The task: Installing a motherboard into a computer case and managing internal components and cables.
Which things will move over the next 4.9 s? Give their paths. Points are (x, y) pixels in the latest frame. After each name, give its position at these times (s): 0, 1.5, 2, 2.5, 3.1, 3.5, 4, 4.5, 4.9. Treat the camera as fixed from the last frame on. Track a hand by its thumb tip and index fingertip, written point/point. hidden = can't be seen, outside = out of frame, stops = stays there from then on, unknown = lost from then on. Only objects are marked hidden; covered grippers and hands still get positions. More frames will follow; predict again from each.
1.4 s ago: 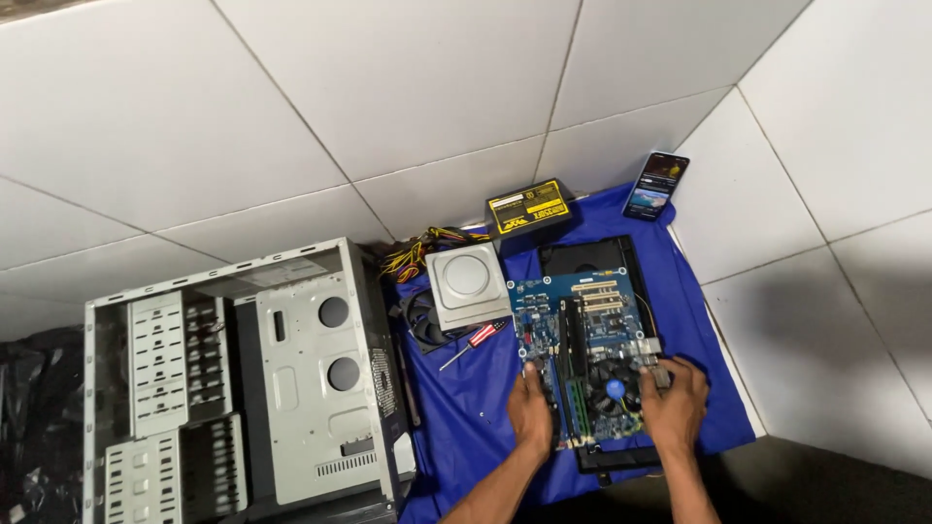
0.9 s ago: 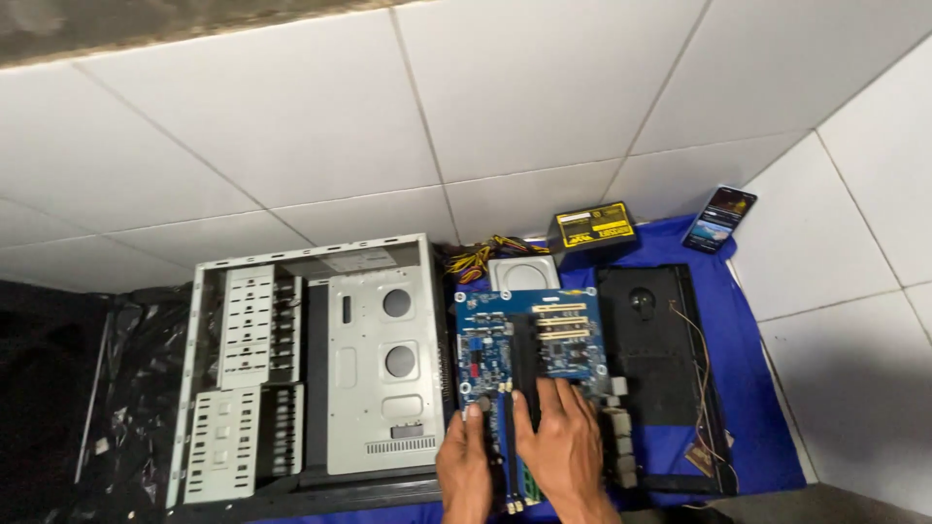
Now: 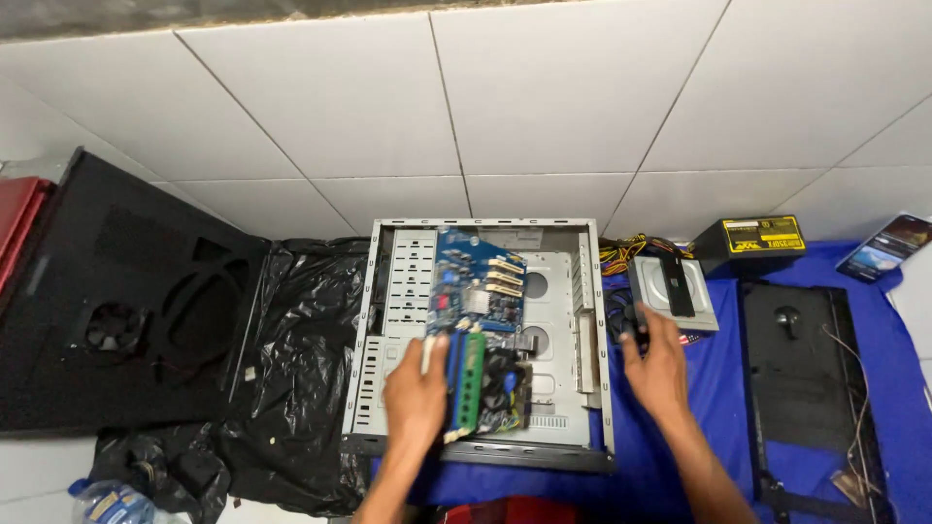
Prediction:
blue motherboard with CPU fan: (482, 332) (502, 340) (508, 331) (515, 322) stops
left hand: (438, 342)/(444, 363) (461, 350)/(452, 341) (460, 350)/(454, 335) (459, 341)/(462, 325) (466, 337)/(468, 324) (469, 345)/(463, 329) (470, 365)/(465, 350) (462, 367)/(469, 348) (463, 375)/(464, 345)
right hand: (627, 338)/(640, 304) (562, 360)/(565, 352) (574, 354)/(570, 348) (577, 343)/(581, 337) (555, 374)/(559, 361) (564, 370)/(562, 363) (622, 414)/(613, 394) (650, 404)/(648, 375) (671, 357)/(664, 351)

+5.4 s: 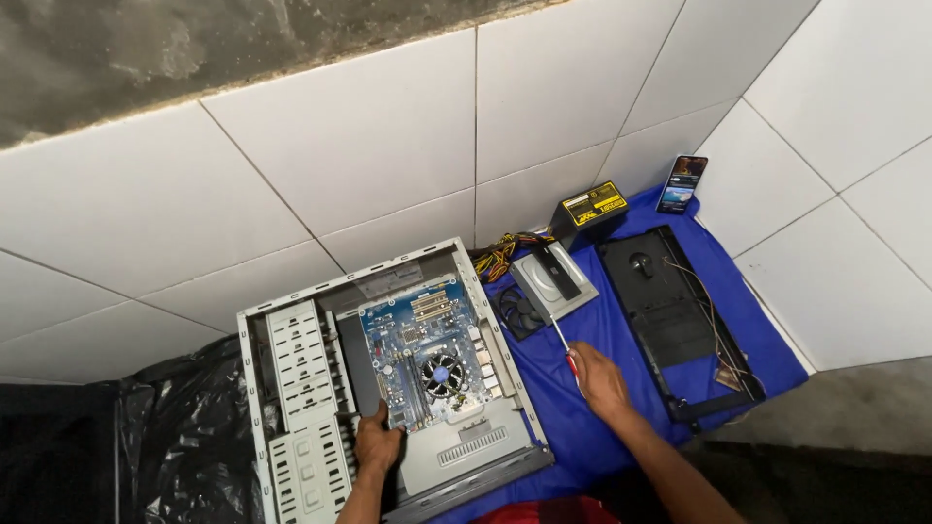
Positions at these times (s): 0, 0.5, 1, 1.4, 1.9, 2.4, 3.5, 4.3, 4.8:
blue motherboard with CPU fan: (430, 357) (425, 367) (418, 367) (416, 370) (413, 372) (416, 368) stops
screwdriver with red and white handle: (568, 354) (511, 395) (486, 403) (485, 405) (484, 405) hidden hidden hidden hidden
right hand: (573, 356)/(571, 356) (514, 406)/(509, 387) (490, 416)/(490, 407) (491, 413)/(488, 402) (489, 419)/(487, 410) (477, 416)/(472, 415) (466, 418)/(483, 417) (485, 401)/(482, 398) (474, 407)/(473, 408)

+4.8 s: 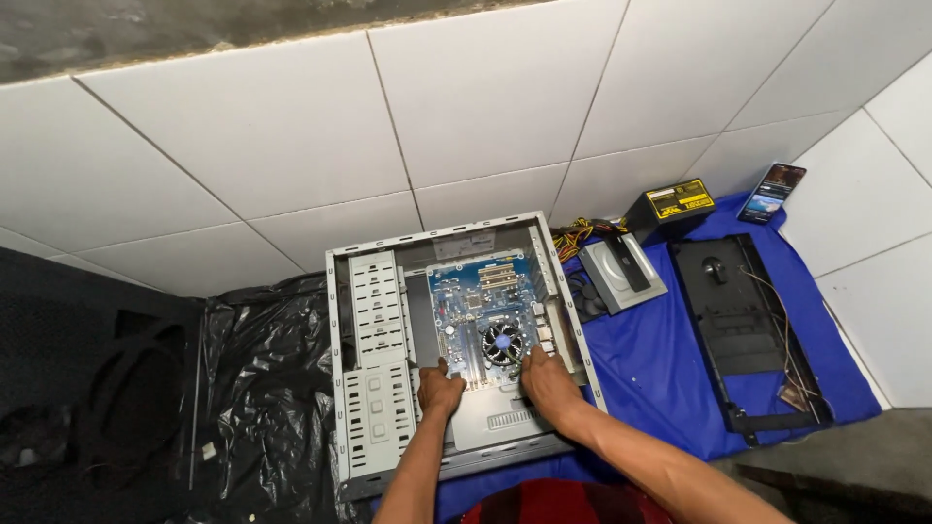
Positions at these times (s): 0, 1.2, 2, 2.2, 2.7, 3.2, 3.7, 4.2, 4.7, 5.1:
left hand: (459, 383)/(440, 364) (459, 369)/(447, 352) (459, 368)/(449, 351) (458, 368)/(449, 352) (458, 367)/(449, 353) (457, 368)/(449, 353) (464, 269)/(460, 262) (458, 269)/(462, 268) (452, 273)/(456, 281) (456, 273)/(458, 279)
right hand: (536, 375)/(534, 376) (470, 241)/(463, 257) (473, 242)/(475, 260) (471, 241)/(473, 259) (463, 241)/(469, 258) (460, 241)/(459, 261) (452, 257)/(461, 259) (455, 257)/(459, 258) (447, 256)/(454, 260) (446, 260)/(458, 263)

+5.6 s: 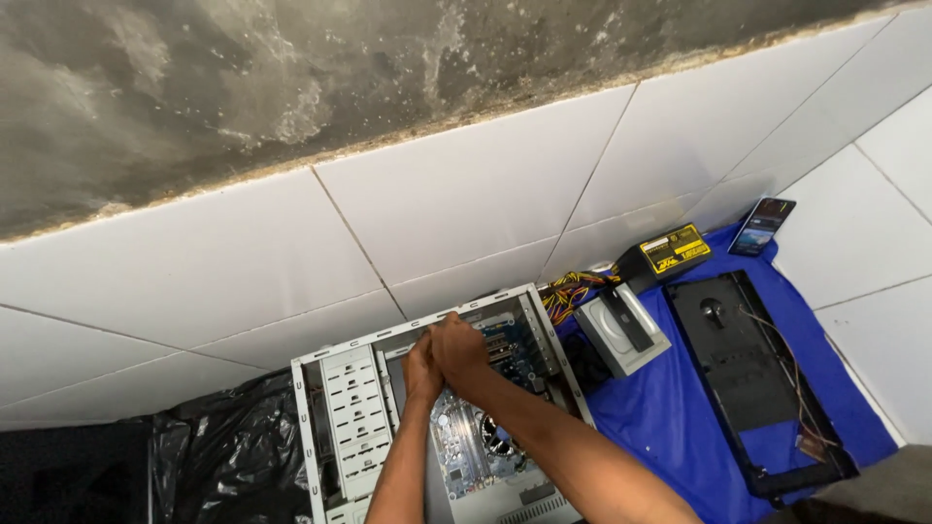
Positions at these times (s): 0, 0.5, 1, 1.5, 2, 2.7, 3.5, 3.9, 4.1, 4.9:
screwdriver with red and white handle: hidden hidden hidden (478, 344) (642, 459) stops
silver optical drive: (622, 329) (622, 329) (622, 329) (622, 329) (622, 329) (630, 337) outside outside outside outside
left hand: (443, 335)/(447, 340) (435, 345)/(445, 335) (437, 340)/(448, 343) (451, 366)/(438, 337) (466, 473)/(444, 459) outside/(488, 491) outside outside outside outside
right hand: (431, 333)/(447, 340) (438, 327)/(459, 337) (441, 323)/(454, 334) (479, 347)/(504, 358) (661, 490)/(662, 475) (637, 349)/(628, 363) outside outside outside outside

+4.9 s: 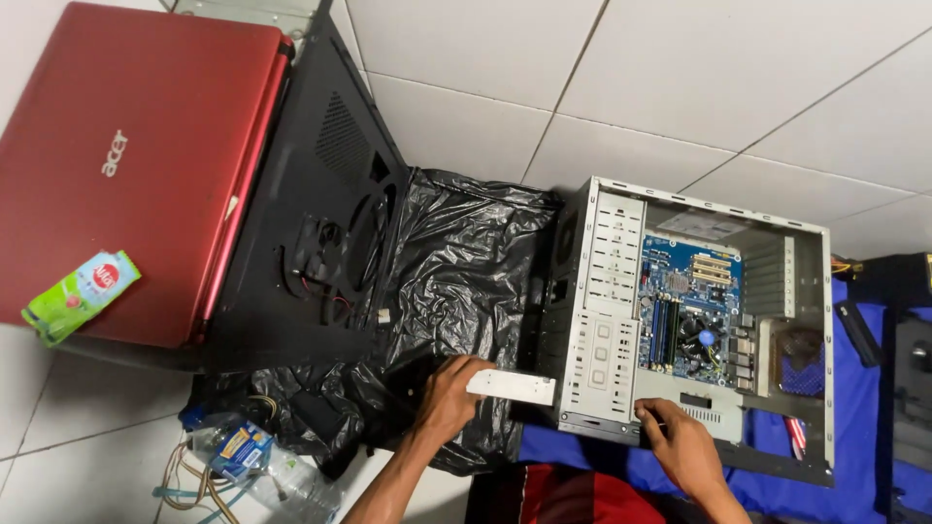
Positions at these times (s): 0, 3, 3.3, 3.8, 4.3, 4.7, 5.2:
silver optical drive: (511, 386) (686, 415) (686, 415) hidden hidden hidden hidden
black case front panel with wires: (910, 408) outside outside outside (753, 239) (620, 172) (582, 196)
left hand: (477, 390)/(491, 365) (755, 509)/(751, 475) outside outside (713, 440)/(730, 419) (546, 359)/(534, 306) (555, 354)/(536, 361)
right hand: (641, 411)/(637, 408) outside outside outside (637, 274)/(634, 215) (618, 286)/(585, 253) (630, 244)/(659, 198)

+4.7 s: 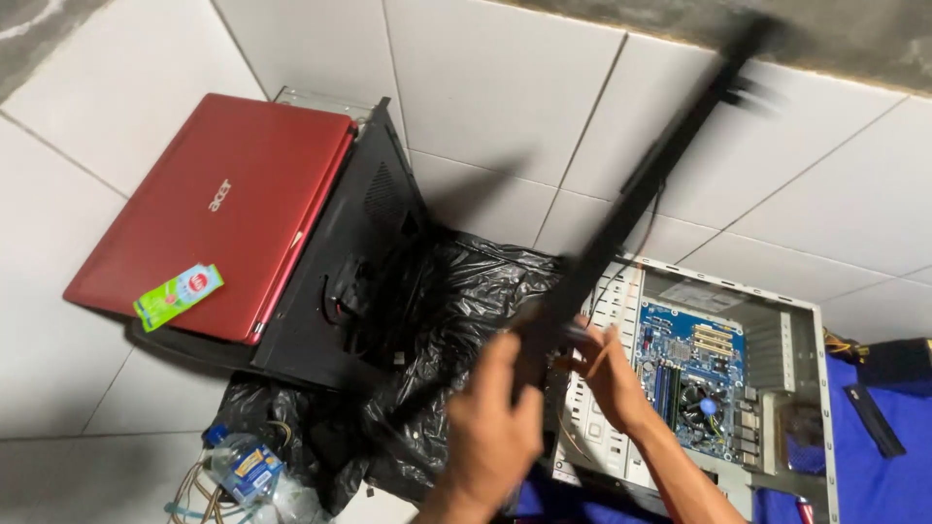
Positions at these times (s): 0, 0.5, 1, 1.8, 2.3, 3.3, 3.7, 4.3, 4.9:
black case front panel with wires: (604, 247) (587, 262) (543, 348) (513, 323) (465, 316) (485, 313) (503, 308) (520, 309) (529, 316)
left hand: (525, 389)/(515, 340) (529, 380)/(512, 383) (393, 442)/(416, 413) (496, 393)/(482, 369) (458, 365)/(441, 352) (480, 355)/(465, 344) (497, 351)/(482, 338) (508, 356)/(495, 335) (520, 359)/(505, 338)
right hand: (597, 340)/(573, 312) (602, 302)/(624, 265) (570, 280)/(556, 273) (516, 274)/(506, 265) (545, 321)/(531, 322) (535, 379)/(541, 386) (556, 346)/(559, 351) (599, 349)/(597, 344) (589, 338)/(580, 344)

